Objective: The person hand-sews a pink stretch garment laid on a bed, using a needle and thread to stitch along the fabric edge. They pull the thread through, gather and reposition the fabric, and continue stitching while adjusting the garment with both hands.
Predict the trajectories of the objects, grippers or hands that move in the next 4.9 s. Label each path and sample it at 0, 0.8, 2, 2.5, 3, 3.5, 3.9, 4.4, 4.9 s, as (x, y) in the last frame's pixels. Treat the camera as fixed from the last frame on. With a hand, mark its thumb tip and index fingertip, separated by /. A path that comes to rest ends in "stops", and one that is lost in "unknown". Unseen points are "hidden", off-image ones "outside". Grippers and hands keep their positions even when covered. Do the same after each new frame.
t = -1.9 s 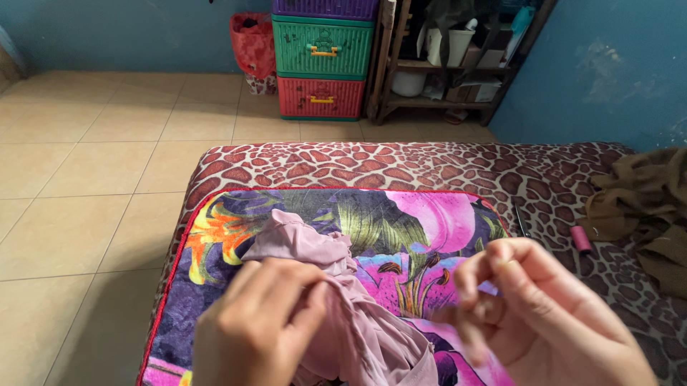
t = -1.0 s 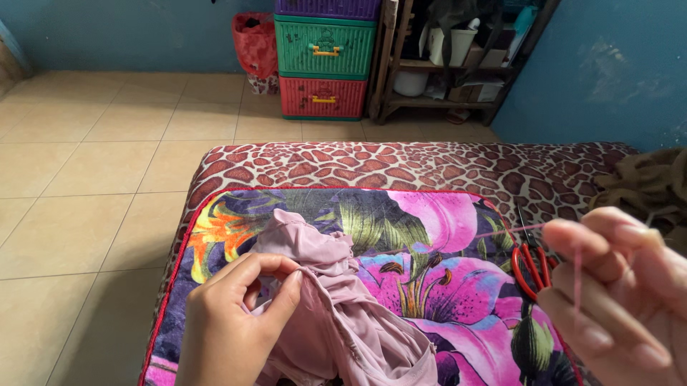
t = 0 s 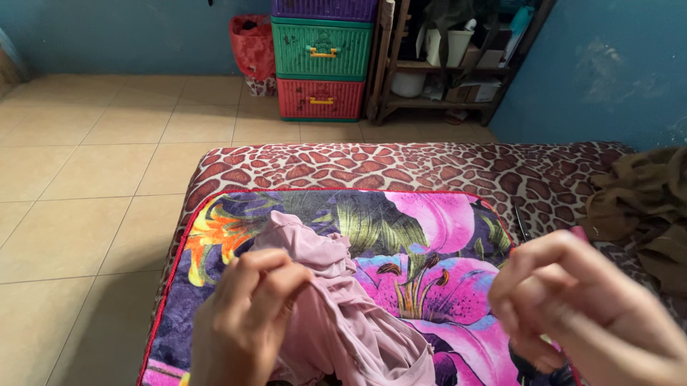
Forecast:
pink stretch garment: (335, 306) (315, 295) (307, 288) (305, 290) (307, 293) (309, 293) (326, 281) (316, 305) (318, 304)
needle with pink thread: (521, 295) (408, 357) (403, 341) (400, 333) (390, 339) (392, 348) (457, 294) (530, 309) (509, 312)
left hand: (297, 287)/(299, 272) (391, 349)/(383, 342) (395, 349)/(385, 333) (394, 351)/(380, 338) (383, 348)/(383, 349) (385, 353)/(387, 355) (342, 313)/(345, 313) (227, 262)/(244, 263) (240, 266)/(256, 267)
right hand: (535, 289)/(526, 280) (435, 366)/(423, 354) (412, 350)/(410, 344) (406, 335)/(384, 325) (400, 352)/(393, 338) (399, 361)/(406, 350) (463, 295)/(447, 300) (538, 317)/(534, 328) (529, 312)/(520, 305)

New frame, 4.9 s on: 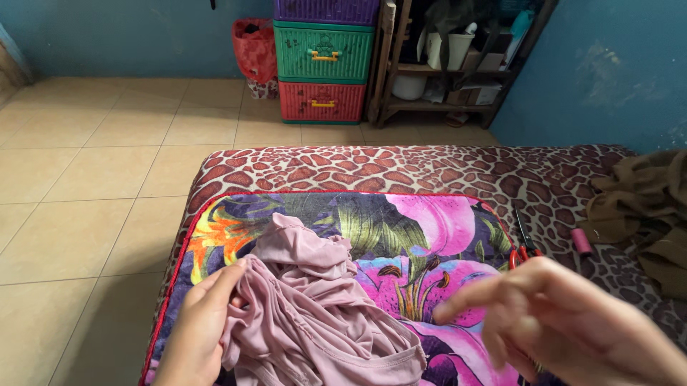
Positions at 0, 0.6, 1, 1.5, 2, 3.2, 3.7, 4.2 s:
pink stretch garment: (317, 309) (307, 289) (307, 293) (305, 293) (303, 296) stops
needle with pink thread: (505, 316) (417, 352) (406, 347) (401, 342) (422, 342) hidden (412, 330) (410, 313)
left hand: (239, 271)/(254, 272) (369, 339)/(377, 319) (391, 358)/(392, 339) (386, 343)/(380, 334) (392, 335)/(387, 335) (388, 336)/(389, 325) (394, 350)/(394, 327) (394, 338)/(391, 331)
right hand: (524, 316)/(515, 309) (429, 357)/(436, 338) (422, 356)/(429, 345) (421, 357)/(416, 312) (441, 357)/(460, 325) unknown

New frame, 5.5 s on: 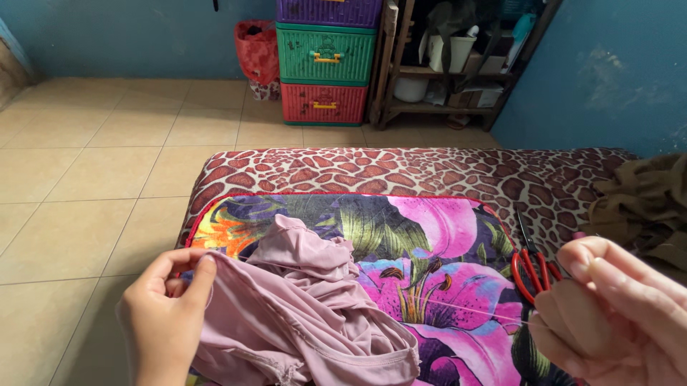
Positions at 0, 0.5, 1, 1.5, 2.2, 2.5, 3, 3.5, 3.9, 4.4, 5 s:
pink stretch garment: (304, 313) (298, 314) (320, 312) (316, 303) (315, 300) (311, 296) (305, 294) (310, 301) (308, 299) (310, 299) (310, 313)
needle with pink thread: (580, 263) (615, 267) (521, 281) (419, 361) (415, 349) (412, 344) (409, 342) (409, 337) (397, 348) (401, 352) (549, 298)
left hand: (208, 262)/(205, 260) (193, 266)/(192, 263) (254, 263)/(249, 253) (388, 355)/(382, 347) (407, 353)/(401, 337) (392, 354)/(401, 331) (399, 350)/(391, 338) (398, 368)/(390, 366) (387, 351)/(387, 350) (394, 356)/(395, 354) (221, 263)/(238, 267)
right hand: (606, 266)/(574, 277) (632, 270)/(618, 297) (541, 298)/(523, 275) (441, 361)/(443, 355) (433, 360)/(434, 343) (435, 359)/(423, 342) (418, 347)/(413, 355) (420, 339)/(389, 327) (403, 374)/(396, 328) (413, 361)/(417, 351) (559, 306)/(541, 294)

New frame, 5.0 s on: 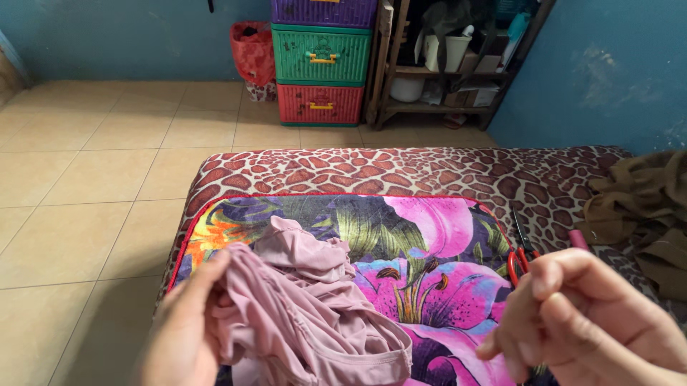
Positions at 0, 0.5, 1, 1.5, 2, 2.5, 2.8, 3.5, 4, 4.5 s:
pink stretch garment: (306, 313) (289, 312) (322, 303) (305, 293) stops
needle with pink thread: (542, 295) (608, 271) (465, 335) (411, 355) (408, 350) (408, 343) (407, 346) (418, 350) (413, 338) (428, 318)
left hand: (216, 265)/(233, 268) (150, 263)/(168, 265) (287, 303)/(298, 290) (379, 358)/(377, 338) (389, 358)/(378, 346) (389, 340)/(379, 334) (383, 338)/(381, 328) (407, 341)/(395, 336) (403, 354)/(390, 344) (395, 359)/(396, 340)
right hand: (553, 303)/(534, 291) (632, 284)/(604, 273) (487, 342)/(475, 317) (437, 362)/(435, 347) (433, 364)/(431, 344) (428, 357)/(427, 329) (425, 353)/(432, 304) (432, 364)/(429, 314) (433, 370)/(409, 334) (446, 326)/(435, 328)

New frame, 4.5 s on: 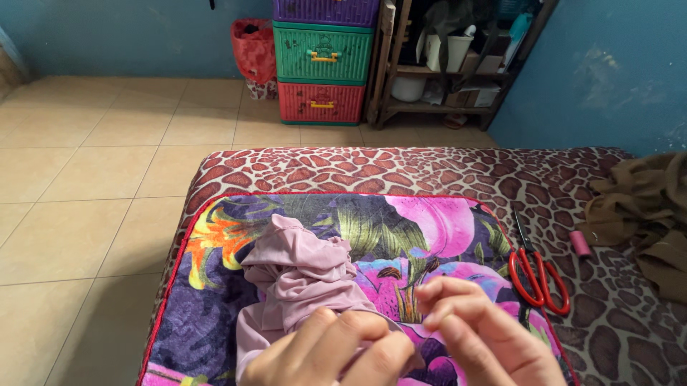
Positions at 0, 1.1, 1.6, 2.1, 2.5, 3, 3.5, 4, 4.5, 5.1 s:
pink stretch garment: (306, 294) (296, 312) (292, 312) (321, 289) (310, 295) (309, 297) (305, 295) (302, 286) (305, 294) (307, 299)
needle with pink thread: (429, 317) (531, 347) (540, 357) (454, 350) (409, 356) (400, 355) (398, 349) (401, 339) (396, 344) (398, 354)
left hand: (397, 359)/(398, 340) (190, 256)/(185, 253) (199, 257)/(196, 253) (316, 319)/(314, 315) (382, 343)/(367, 346) (390, 346)/(374, 345) (380, 364)/(383, 335) (383, 355)/(388, 332) (385, 361)/(380, 349) (379, 360)/(388, 365)
right hand: (447, 325)/(436, 328) (554, 338)/(553, 354) (556, 342)/(556, 368) (466, 347)/(464, 330) (444, 358)/(429, 349) (424, 361)/(416, 349) (425, 360)/(411, 349) (411, 350)/(399, 351) (403, 343)/(388, 291) (407, 369)/(413, 353)

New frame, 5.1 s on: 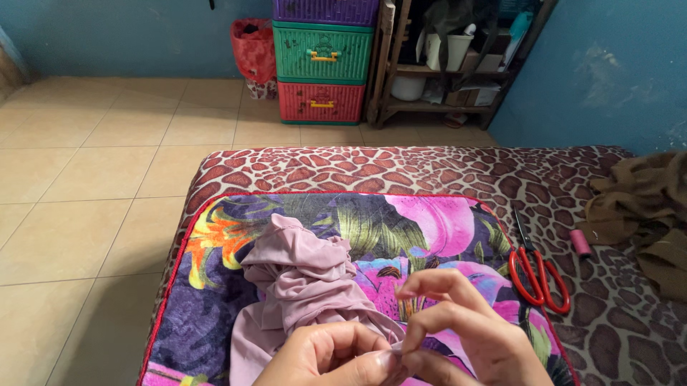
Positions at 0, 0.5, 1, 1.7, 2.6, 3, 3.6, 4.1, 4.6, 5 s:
pink stretch garment: (308, 297) (319, 301) (287, 305) (317, 300) (303, 292) (301, 290) (302, 292) (297, 291) (296, 283) (295, 284)
needle with pink thread: (399, 352) (552, 249) (582, 229) (484, 285) (413, 337) (409, 332) (423, 336) (414, 331) (417, 309) (405, 326)
left hand: (380, 358)/(390, 363) (286, 292)/(306, 292) (149, 249)/(186, 245) (267, 273)/(284, 264) (389, 346)/(388, 328) (382, 335)/(379, 332) (404, 339)/(391, 330) (402, 338)/(399, 328) (376, 335)/(378, 324) (375, 333)/(380, 323)
right hand: (409, 367)/(414, 350) (560, 253)/(537, 238) (584, 241)/(581, 244) (500, 293)/(481, 293) (431, 348)/(427, 331) (423, 346)/(428, 320) (434, 350)/(444, 313) (419, 349)/(413, 326) (432, 316)/(425, 307) (417, 329)/(411, 323)

